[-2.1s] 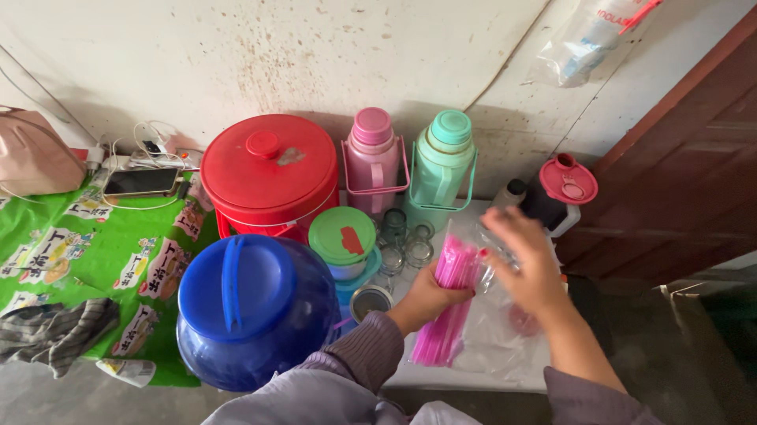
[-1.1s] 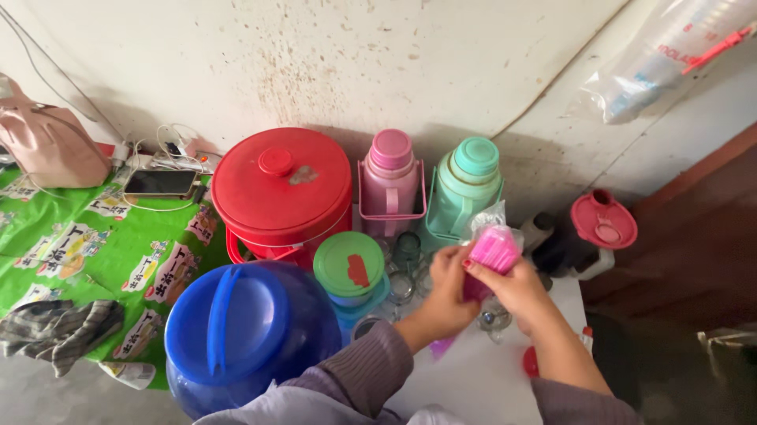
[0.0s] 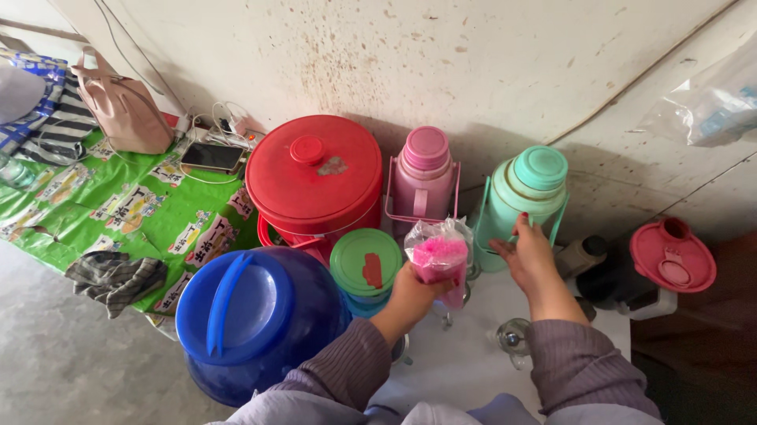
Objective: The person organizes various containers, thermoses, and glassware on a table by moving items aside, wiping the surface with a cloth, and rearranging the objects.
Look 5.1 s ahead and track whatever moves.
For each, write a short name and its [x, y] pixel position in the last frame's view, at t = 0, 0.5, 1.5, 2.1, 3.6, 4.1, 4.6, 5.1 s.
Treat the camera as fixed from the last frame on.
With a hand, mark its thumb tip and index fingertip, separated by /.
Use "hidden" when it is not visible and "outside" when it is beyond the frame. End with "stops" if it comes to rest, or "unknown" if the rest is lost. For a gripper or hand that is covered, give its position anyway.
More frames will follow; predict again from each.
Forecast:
pack of pink straws: [440, 262] [473, 265] [472, 184] [467, 193] stops
left hand: [454, 284]/[446, 265] [473, 291]/[472, 270] [467, 244]/[464, 225] [450, 269]/[450, 253] [448, 311]/[446, 290] [461, 358]/[461, 334] [558, 308]/[550, 277] [608, 281]/[584, 237]
right hand: [526, 216]/[519, 228] [535, 266]/[554, 224] [468, 194]/[487, 185] [457, 209]/[478, 199] [506, 266]/[538, 257] [524, 398]/[541, 411] [653, 304]/[649, 310] [656, 300]/[643, 297]

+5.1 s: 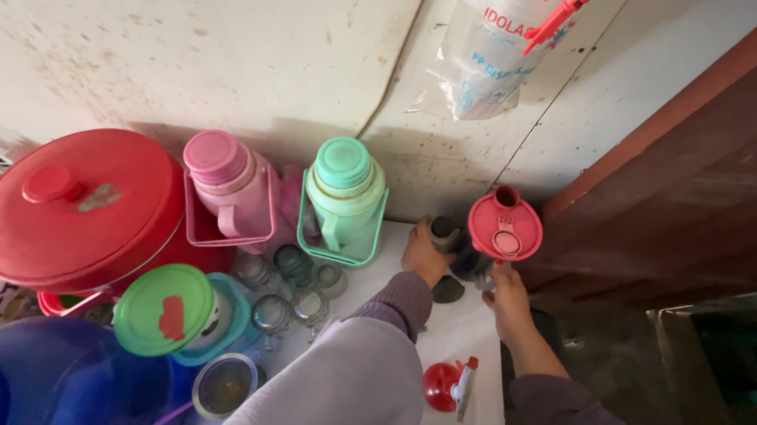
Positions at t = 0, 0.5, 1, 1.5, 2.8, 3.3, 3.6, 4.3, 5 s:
dark pitcher with red lid: [497, 236] [466, 232] [447, 230] stops
small brownish bottle with dark top: [441, 236] [412, 239] [396, 248] stops
round black lid: [447, 289] [447, 289] [449, 295] [463, 292] [455, 286] stops
clear glass mug with spoon: [390, 338] [390, 338] [390, 338] [390, 338] [379, 310] [365, 296] stops
green mug with metal strainer and straw: [226, 385] [226, 385] [226, 385] [226, 385] [226, 385] [226, 385] [217, 387] [332, 358] [419, 299]
left hand: [454, 259]/[428, 218] [428, 250]/[394, 226] [420, 287]/[386, 266] [366, 371]/[348, 353] [318, 400]/[320, 382] [289, 416]/[294, 402] outside/[245, 421] [276, 421]/[279, 400] [300, 415]/[301, 398]
right hand: [501, 268]/[495, 265] [483, 260]/[476, 265] [456, 303]/[480, 281] [450, 304]/[480, 287] [385, 332]/[380, 339] [371, 321]/[387, 322] [260, 391]/[265, 381] [349, 383]/[345, 391] [416, 319]/[412, 321]

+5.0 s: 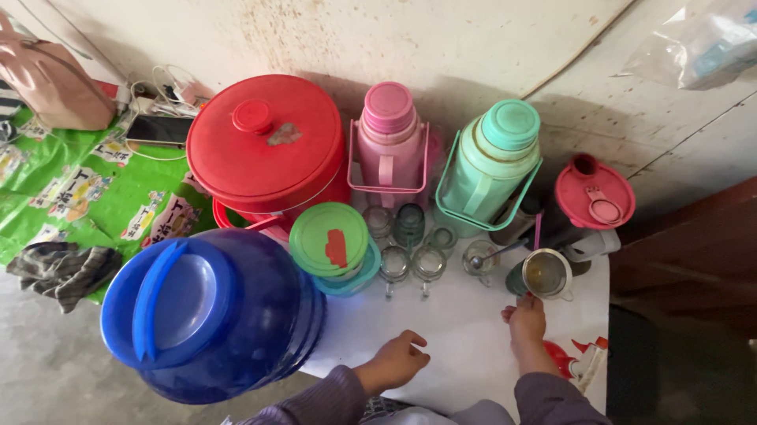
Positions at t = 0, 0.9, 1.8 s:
left hand: [427, 359]/[422, 345] [393, 389]/[395, 364] outside
right hand: [527, 295]/[520, 296] [449, 387]/[469, 370] outside

